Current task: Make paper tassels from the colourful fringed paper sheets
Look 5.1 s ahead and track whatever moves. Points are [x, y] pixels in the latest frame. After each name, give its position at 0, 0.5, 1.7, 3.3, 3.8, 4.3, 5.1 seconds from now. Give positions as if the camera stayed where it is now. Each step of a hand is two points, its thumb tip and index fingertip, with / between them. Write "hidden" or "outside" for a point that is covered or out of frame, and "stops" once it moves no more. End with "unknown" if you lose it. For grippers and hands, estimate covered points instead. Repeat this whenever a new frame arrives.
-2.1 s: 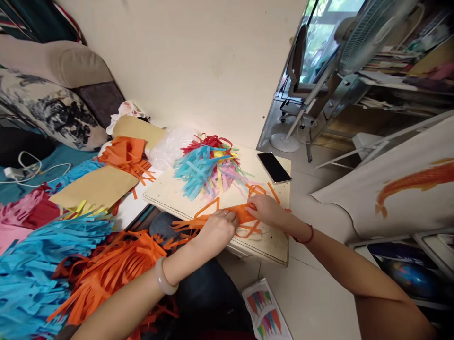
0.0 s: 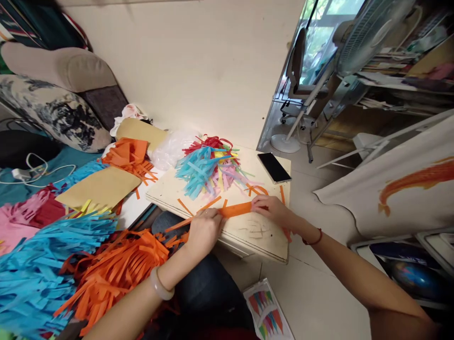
orange fringed paper sheet (tassel): [236, 210] [236, 209] [235, 210] [226, 209] [221, 211] [227, 213] [228, 213]
left hand: [224, 217]/[220, 222] [219, 209]/[216, 211] [221, 215]/[221, 219] [213, 213]/[214, 215] [205, 216]/[206, 218] [227, 216]/[227, 216] [215, 215]/[213, 220]

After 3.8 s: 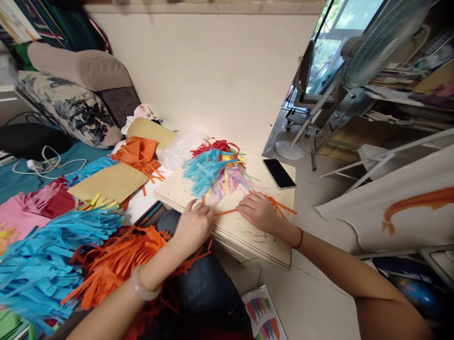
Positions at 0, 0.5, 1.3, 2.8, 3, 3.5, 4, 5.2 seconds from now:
orange fringed paper sheet (tassel): [226, 212] [232, 215] [232, 215] [210, 246] [201, 239] [174, 213] [137, 217] [180, 240]
left hand: [210, 216]/[211, 219] [231, 218]/[231, 218] [220, 217]/[217, 221] [195, 200]/[200, 198] [190, 200]/[192, 199] [157, 188]/[165, 181] [130, 194]/[139, 198] [183, 215]/[194, 213]
right hand: [239, 210]/[237, 211] [234, 215]/[235, 216] [246, 210]/[249, 213] [196, 217]/[198, 218] [189, 214]/[191, 216] [167, 201]/[169, 203] [167, 154]/[169, 149] [184, 207]/[174, 208]

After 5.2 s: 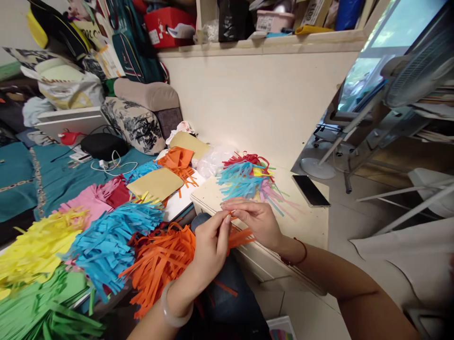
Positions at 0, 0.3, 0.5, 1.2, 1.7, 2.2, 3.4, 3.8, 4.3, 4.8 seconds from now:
orange fringed paper sheet (tassel): [238, 236] [232, 241] [240, 239] [244, 239] [251, 231] [233, 225] [250, 180] stops
stack of orange fringed paper sheets: [162, 260] [162, 260] [162, 260] [162, 260] [162, 260] [162, 260] [186, 250] [191, 246] [201, 271] [209, 281]
left hand: [229, 218]/[237, 218] [229, 219]/[234, 219] [228, 219]/[230, 216] [236, 218]/[238, 219] [241, 220]/[242, 210] [231, 207]/[229, 194] [171, 229]/[170, 230] [177, 237]/[169, 240] [191, 248]/[186, 245] [201, 260]/[195, 256]
right hand: [232, 211]/[227, 210] [232, 212]/[232, 212] [234, 212]/[234, 211] [240, 213]/[240, 212] [241, 215]/[239, 211] [243, 180]/[244, 183] [185, 254]/[180, 243] [189, 277]/[202, 272] [202, 260]/[201, 252] [212, 262]/[206, 255]

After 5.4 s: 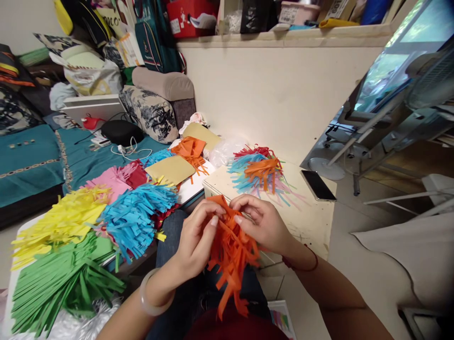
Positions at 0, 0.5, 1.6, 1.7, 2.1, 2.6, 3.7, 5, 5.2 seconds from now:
stack of orange fringed paper sheets: [231, 246] [232, 227] [214, 203] [214, 203] [215, 202] [216, 205] [209, 228] [217, 251] [217, 251]
orange fringed paper sheet: hidden hidden hidden hidden hidden hidden hidden [237, 144] [242, 169]
left hand: [217, 218]/[225, 216] [211, 208]/[209, 209] [207, 174]/[198, 183] [207, 174]/[199, 183] [207, 175]/[199, 186] [209, 179]/[201, 190] [190, 208]/[195, 201] [233, 135]/[233, 134] [231, 171]/[226, 163]
right hand: [234, 217]/[233, 212] [254, 204]/[254, 202] [232, 208]/[231, 201] [219, 212]/[224, 202] [224, 204]/[228, 210] [227, 203]/[231, 207] [207, 188]/[206, 185] [241, 143]/[229, 122] [253, 154]/[243, 152]

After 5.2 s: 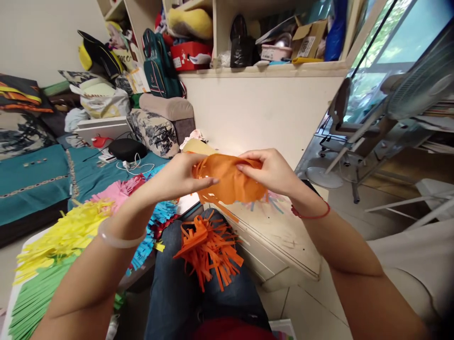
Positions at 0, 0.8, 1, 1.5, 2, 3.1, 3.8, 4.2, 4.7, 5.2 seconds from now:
orange fringed paper sheet: [228, 178] [248, 221] [251, 231] [250, 241] [252, 235] [252, 229] [250, 243] [255, 254] [252, 246] [262, 250]
left hand: [218, 179]/[215, 174] [212, 213]/[215, 203] [211, 221]/[214, 214] [202, 233]/[210, 238] [249, 226]/[239, 234] [236, 240]/[212, 243] [225, 237]/[227, 233] [218, 254]/[218, 270] [225, 248]/[253, 217] [264, 273]/[252, 282]
right hand: [238, 165]/[230, 164] [266, 213]/[257, 197] [274, 227]/[264, 211] [290, 231]/[286, 251] [284, 225]/[278, 247] [275, 228]/[278, 226] [269, 237]/[257, 232] [291, 247]/[296, 277] [291, 240]/[294, 270] [297, 248]/[292, 268]

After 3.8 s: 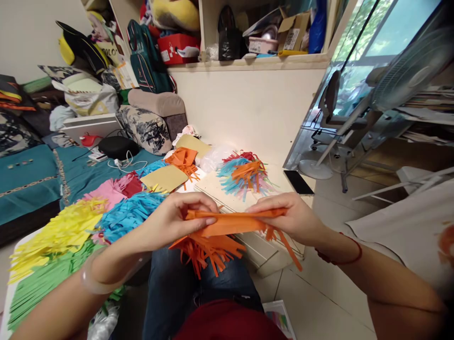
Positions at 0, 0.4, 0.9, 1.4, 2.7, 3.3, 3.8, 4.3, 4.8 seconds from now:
orange fringed paper sheet: [236, 223] [238, 228] [236, 223] [244, 226] [235, 222] [239, 231] [246, 226] [241, 222] [238, 223]
left hand: [213, 218]/[216, 216] [203, 229]/[205, 244] [209, 223]/[236, 198] [244, 243]/[235, 253] [227, 226]/[224, 251] [210, 241]/[219, 250] [244, 232]/[243, 235] [240, 227]/[232, 244] [227, 228]/[223, 244]
right hand: [253, 217]/[242, 213] [270, 222]/[272, 245] [270, 216]/[271, 240] [273, 220]/[271, 240] [244, 222]/[234, 216] [273, 232]/[264, 247] [267, 226]/[252, 240] [245, 223]/[249, 229] [251, 220]/[244, 219]

